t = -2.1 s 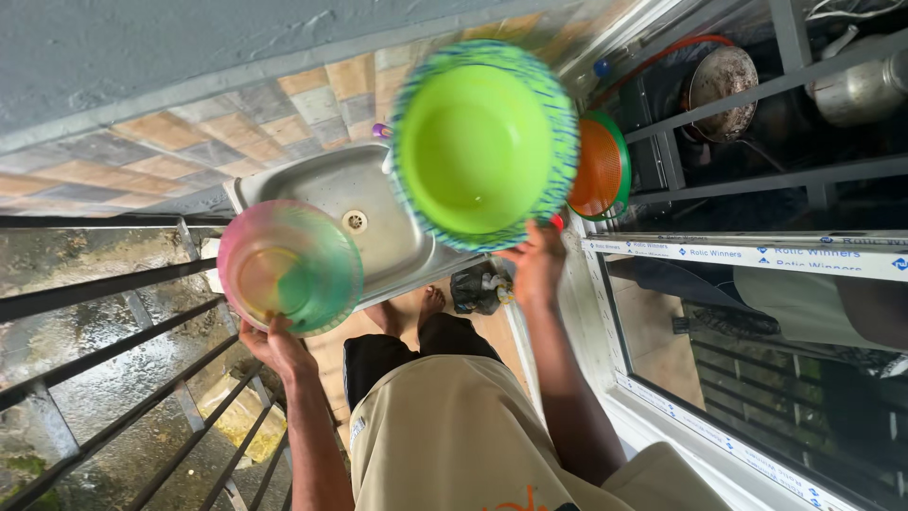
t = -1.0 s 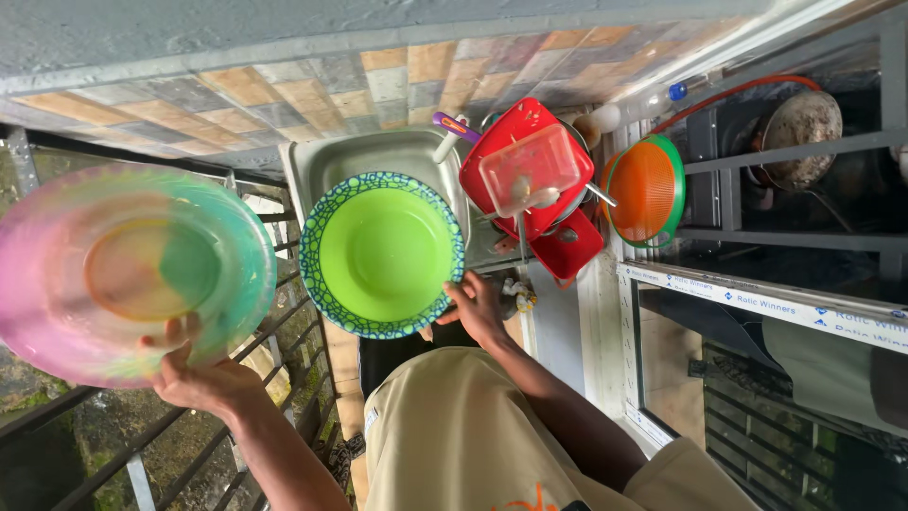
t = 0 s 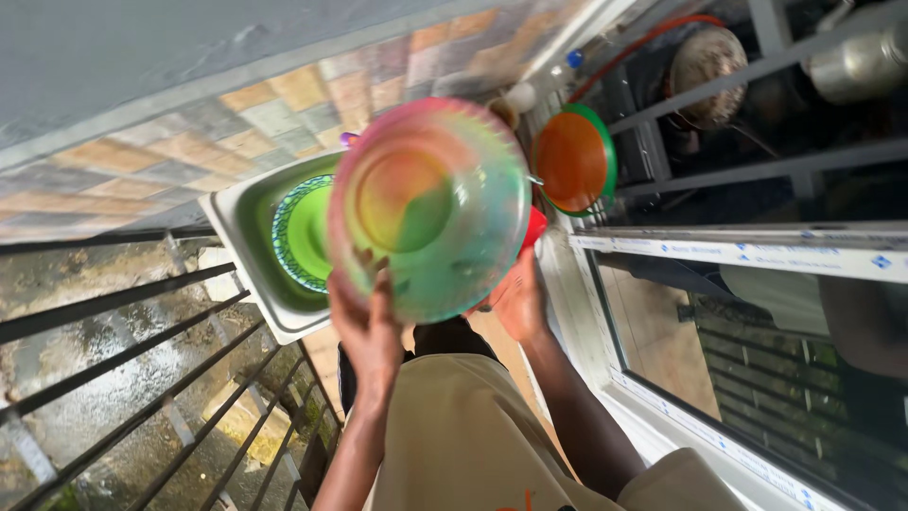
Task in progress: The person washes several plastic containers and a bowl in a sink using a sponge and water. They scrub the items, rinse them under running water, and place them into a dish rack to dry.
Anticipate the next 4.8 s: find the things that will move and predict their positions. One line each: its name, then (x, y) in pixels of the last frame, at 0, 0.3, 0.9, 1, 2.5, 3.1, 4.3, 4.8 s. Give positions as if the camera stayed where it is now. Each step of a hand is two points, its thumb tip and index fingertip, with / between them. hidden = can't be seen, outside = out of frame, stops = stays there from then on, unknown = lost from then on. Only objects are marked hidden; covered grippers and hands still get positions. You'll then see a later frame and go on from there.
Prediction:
green bowl with blue patterned rim: (308, 231) (308, 231) (308, 231) (308, 231) (260, 209) (259, 213) (232, 218) (249, 221)
translucent pink and green bowl: (426, 209) (547, 164) (587, 167) (583, 170) (551, 168) stops
left hand: (382, 275)/(351, 253) (529, 252)/(492, 204) (361, 300)/(355, 295) (347, 306)/(341, 303) (355, 145)/(344, 136) (347, 151)/(348, 138) (253, 252)/(248, 245) (247, 260)/(246, 264)
right hand: (531, 252)/(486, 238) (575, 230)/(565, 215) (599, 215)/(582, 220) (591, 220)/(580, 225) (363, 240)/(370, 245) (365, 240)/(373, 243) (345, 247)/(350, 233) (345, 246)/(351, 227)

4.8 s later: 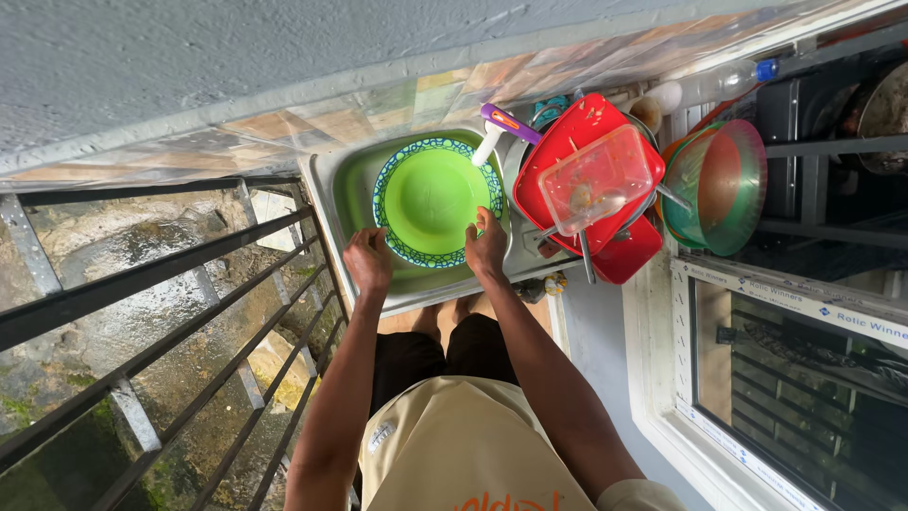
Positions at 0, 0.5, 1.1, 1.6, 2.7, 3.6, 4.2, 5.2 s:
green bowl with blue patterned rim: (437, 202) (435, 200) (434, 194) (441, 193) (438, 192) (441, 189) (443, 192) (414, 239)
left hand: (381, 227)/(378, 230) (377, 228)/(376, 227) (469, 163)/(462, 144) (504, 137)/(496, 115) (524, 116)/(507, 109) (519, 120)/(509, 106) (501, 121)/(520, 99) (386, 263)/(387, 274)
right hand: (471, 225)/(480, 207) (470, 225)/(481, 207) (470, 232)/(479, 215) (477, 243)/(484, 224) (481, 251)/(486, 232) (482, 249)/(486, 230) (485, 248)/(489, 230) (420, 238)/(416, 212)

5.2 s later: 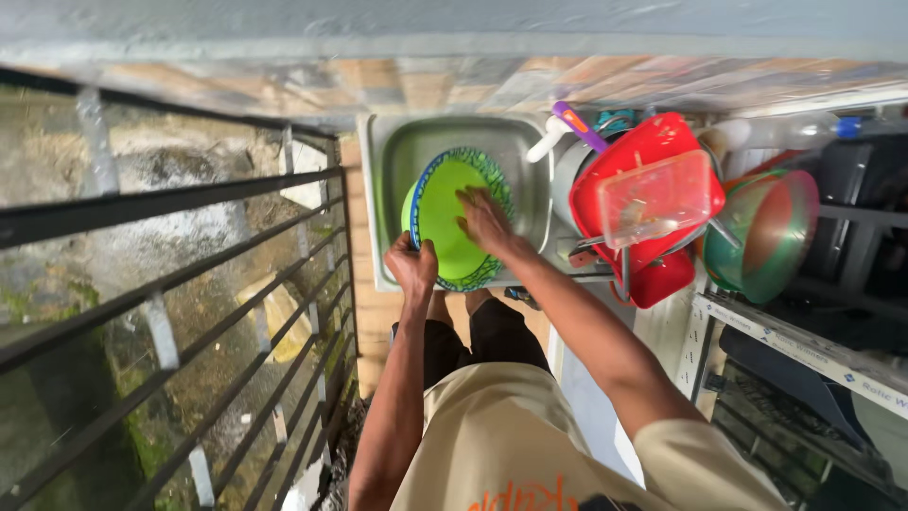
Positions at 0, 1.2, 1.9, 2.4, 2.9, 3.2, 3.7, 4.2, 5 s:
green bowl with blue patterned rim: (454, 219) (436, 208) (447, 215) (447, 224) (451, 214) (461, 214) (474, 232) (462, 216) (465, 222)
left hand: (421, 237)/(420, 248) (391, 226)/(399, 231) (396, 232)/(404, 233) (400, 240)/(411, 252) (400, 225)/(412, 238) (411, 231)/(420, 240) (421, 238)/(428, 264) (409, 231)/(419, 245) (410, 234)/(415, 263)
right hand: (456, 219)/(458, 191) (456, 226)/(451, 190) (466, 214)/(466, 200) (440, 213)/(433, 191) (435, 271)/(430, 269) (475, 278)/(484, 267) (423, 261)/(425, 244) (440, 256)/(444, 255) (462, 226)/(474, 218)

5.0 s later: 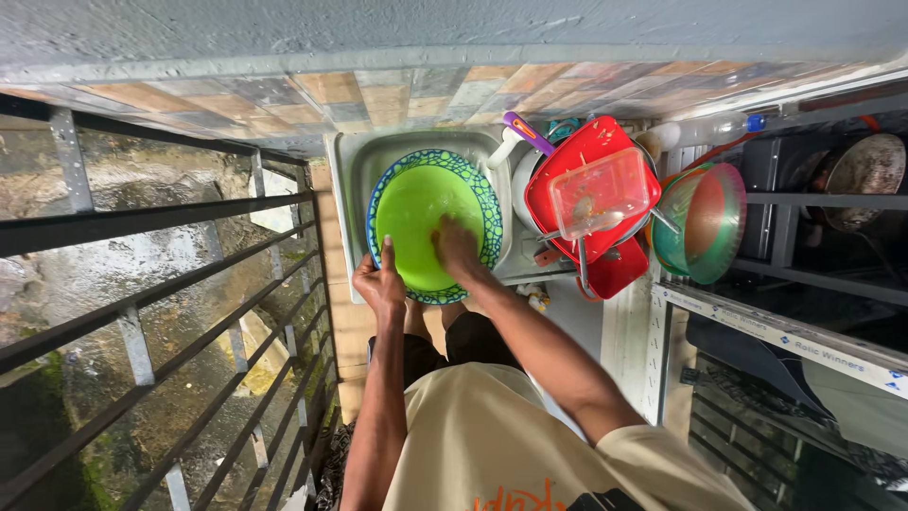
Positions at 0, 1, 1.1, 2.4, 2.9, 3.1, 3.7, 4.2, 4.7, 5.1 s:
green bowl with blue patterned rim: (434, 227) (417, 218) (418, 219) (394, 212) (417, 196) (432, 202) stops
clear soap bottle with blue cap: (708, 131) (708, 131) (708, 131) (708, 131) (708, 131) (708, 131) (708, 131) (708, 131) (717, 116) (726, 112)
left hand: (383, 241)/(390, 268) (397, 237)/(404, 249) (401, 238)/(407, 258) (378, 247)/(382, 246) (413, 253)/(415, 254) (415, 262)/(420, 268) (408, 267)/(408, 264) (411, 253)/(393, 233) (441, 248)/(438, 238) (453, 249)/(448, 243)
right hand: (433, 234)/(444, 226) (426, 283)/(420, 284) (433, 284)/(426, 277) (467, 236)/(469, 228) (465, 248)/(470, 230) (454, 249)/(462, 225) (443, 258)/(458, 220) (557, 233)/(554, 214) (714, 116)/(760, 116) (717, 108)/(756, 107)

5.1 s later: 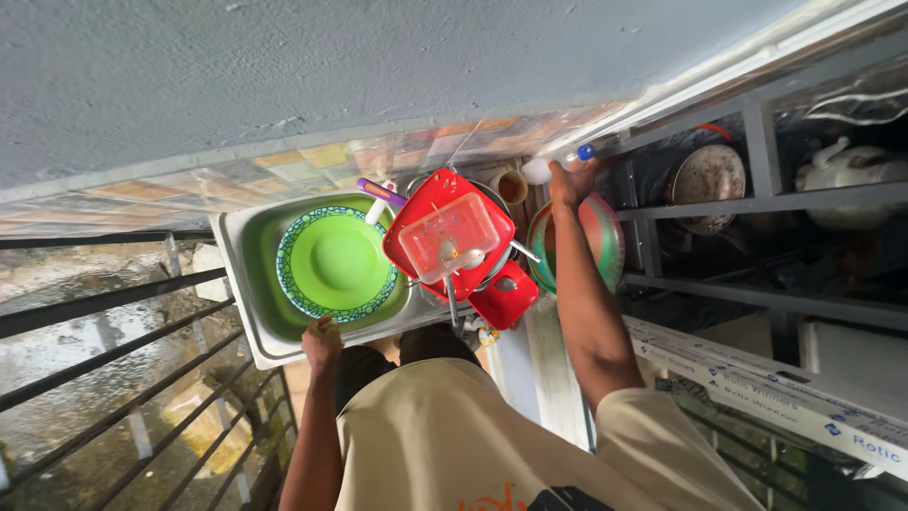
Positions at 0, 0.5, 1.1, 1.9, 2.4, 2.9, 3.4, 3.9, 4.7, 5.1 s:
clear soap bottle with blue cap: (559, 163) (517, 210) (277, 379) (312, 368) (316, 362) (320, 365) (327, 362) stops
left hand: (335, 325)/(332, 318) (320, 329)/(321, 321) (248, 378)/(255, 368) (279, 384)/(279, 376) (282, 377)/(283, 372) (279, 376)/(283, 372) (281, 377)/(285, 373) (286, 377)/(288, 373) stops
right hand: (551, 161)/(586, 155) (500, 229)/(546, 192) (274, 352)/(280, 329) (300, 341)/(302, 353) (303, 346)/(307, 355) (308, 346)/(309, 354) (317, 343)/(317, 351) stops

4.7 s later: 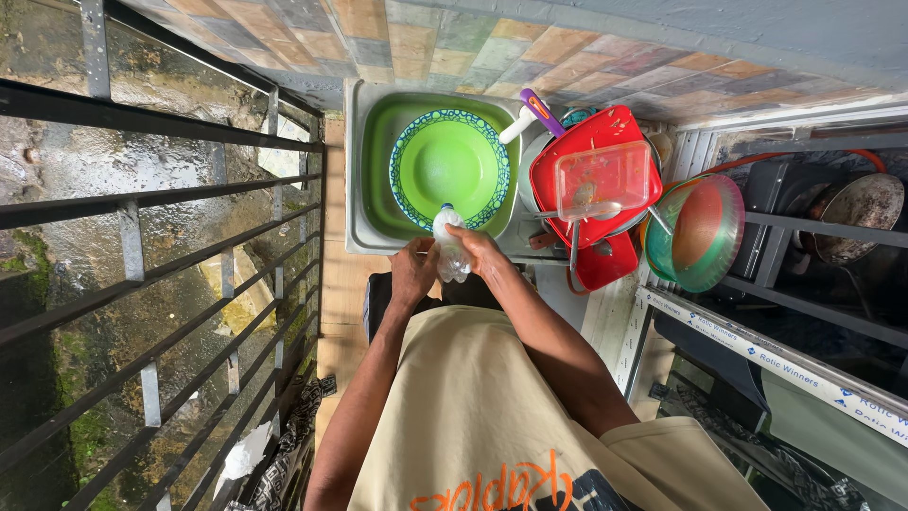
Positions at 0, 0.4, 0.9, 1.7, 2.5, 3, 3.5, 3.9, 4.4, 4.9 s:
clear soap bottle with blue cap: (451, 243) (451, 243) (452, 244) (452, 244) (453, 242) (453, 238) (455, 232) (456, 223) (455, 208) (478, 170)
left hand: (436, 247)/(431, 243) (437, 246)/(432, 243) (438, 246)/(433, 243) (437, 247)/(432, 243) (442, 247)/(436, 243) (439, 245)/(433, 241) (437, 243)/(434, 233) (466, 255)/(443, 209) (464, 242)/(427, 195) (403, 230)/(375, 204)
right hand: (447, 224)/(440, 231) (448, 224)/(439, 231) (450, 224)/(442, 233) (452, 225)/(445, 232) (450, 229)/(446, 234) (452, 221)/(445, 227) (455, 216)/(448, 220) (462, 200)/(451, 210) (445, 217)/(457, 182) (455, 181)/(471, 161)

